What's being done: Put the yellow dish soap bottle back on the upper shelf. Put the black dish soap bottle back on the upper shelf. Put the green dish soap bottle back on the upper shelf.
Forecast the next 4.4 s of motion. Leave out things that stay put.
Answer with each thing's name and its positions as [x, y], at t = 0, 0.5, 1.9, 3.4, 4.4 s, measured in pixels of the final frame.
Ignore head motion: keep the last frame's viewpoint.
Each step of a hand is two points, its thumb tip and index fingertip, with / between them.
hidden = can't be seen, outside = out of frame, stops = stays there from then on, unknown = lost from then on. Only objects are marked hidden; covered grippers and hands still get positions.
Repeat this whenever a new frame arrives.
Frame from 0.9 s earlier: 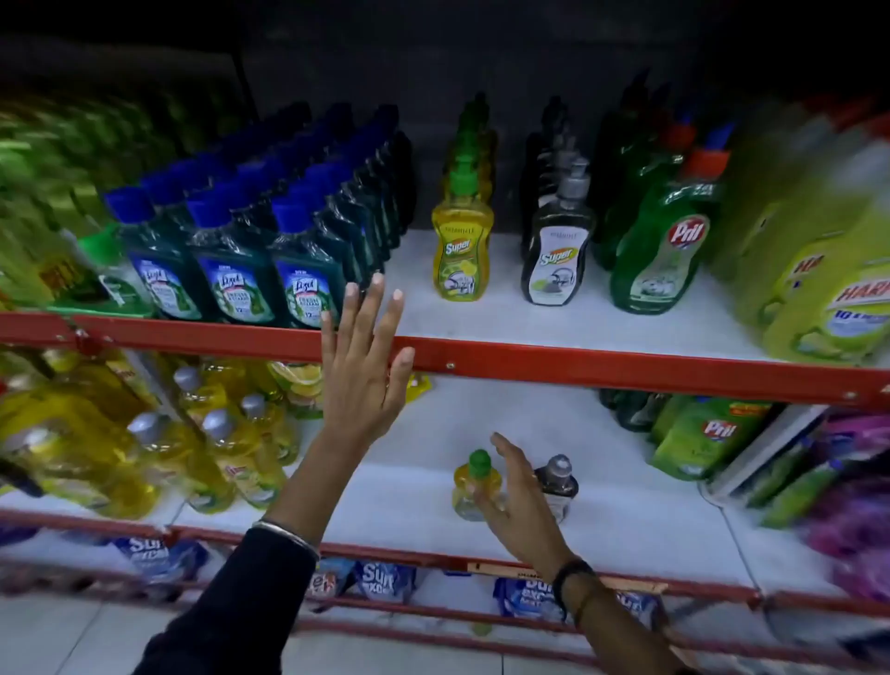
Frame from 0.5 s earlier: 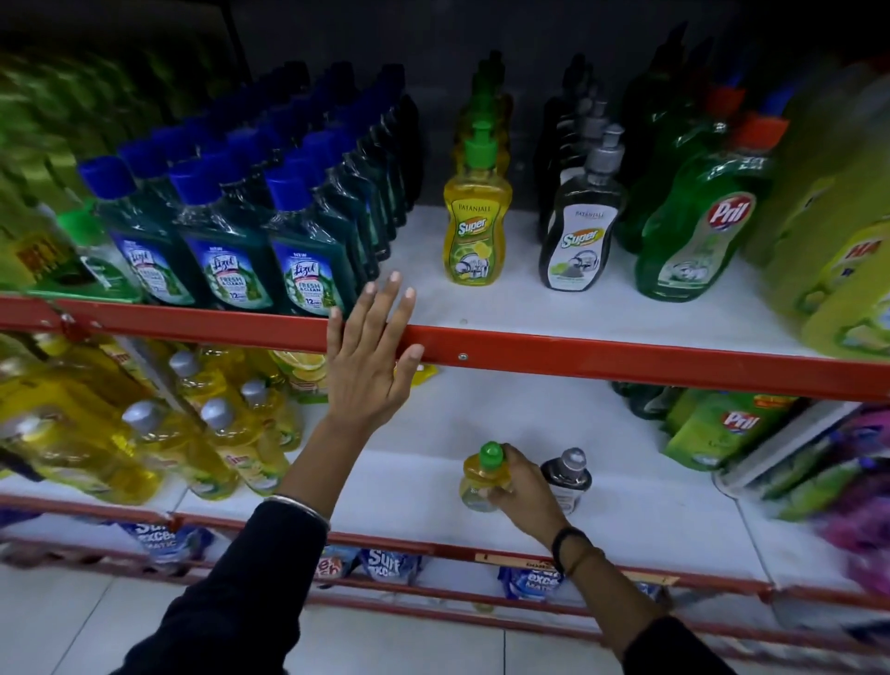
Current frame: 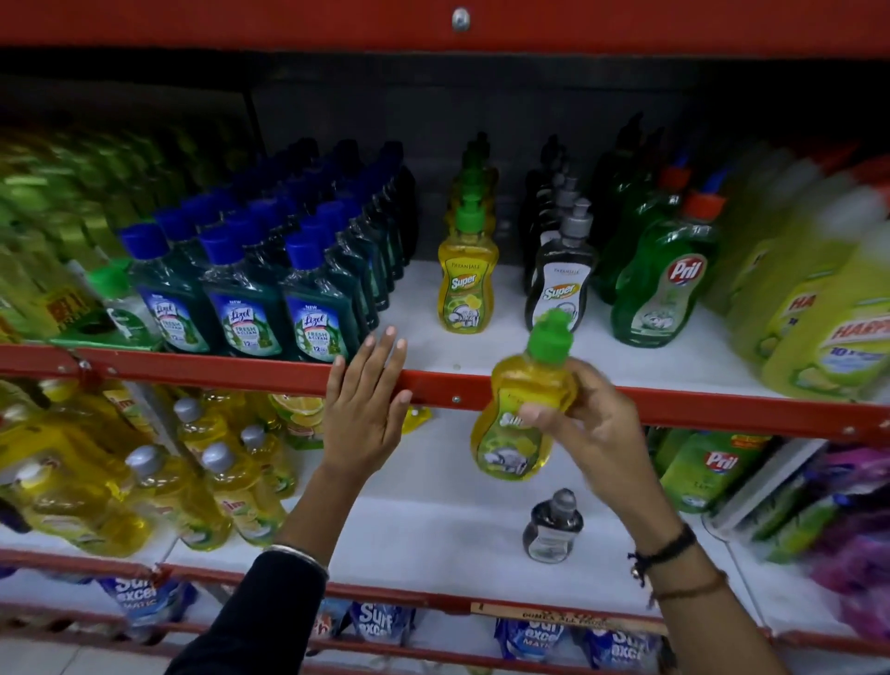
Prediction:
yellow dish soap bottle with green cap: [523, 404] [475, 297] [471, 307] stops
black dish soap bottle with grey cap: [552, 529] [552, 529] [555, 528] [572, 317] [572, 317]
left hand: [403, 379]/[397, 335] [403, 378]/[391, 335] [404, 379]/[393, 338] [503, 370]/[474, 320] [564, 329]/[540, 271]
right hand: [518, 411]/[528, 360] [461, 291]/[498, 253] [556, 549]/[554, 510] [654, 352]/[669, 321] outside

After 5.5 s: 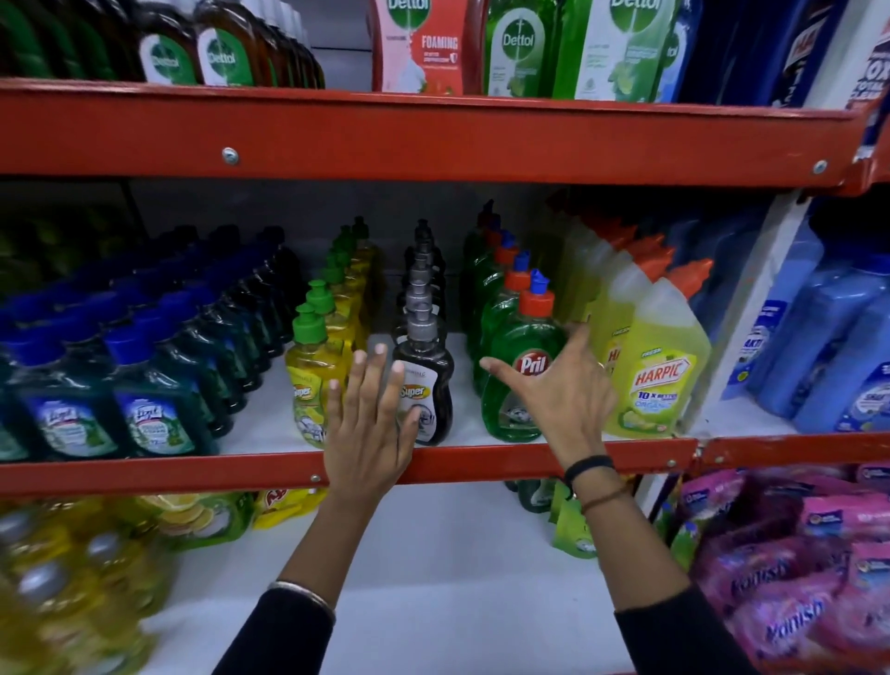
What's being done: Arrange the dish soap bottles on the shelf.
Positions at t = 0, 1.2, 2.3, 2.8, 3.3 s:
yellow dish soap bottle with green cap: [314, 381] [314, 381] [314, 381] [306, 390] [284, 392]
left hand: [411, 400]/[392, 354] [508, 397]/[495, 345] [370, 391]/[390, 345] [209, 379]/[280, 341] [181, 390]/[278, 353]
right hand: [482, 356]/[564, 328] [603, 371]/[554, 368] [481, 380]/[446, 357] [338, 403]/[343, 370] [375, 376]/[344, 370]

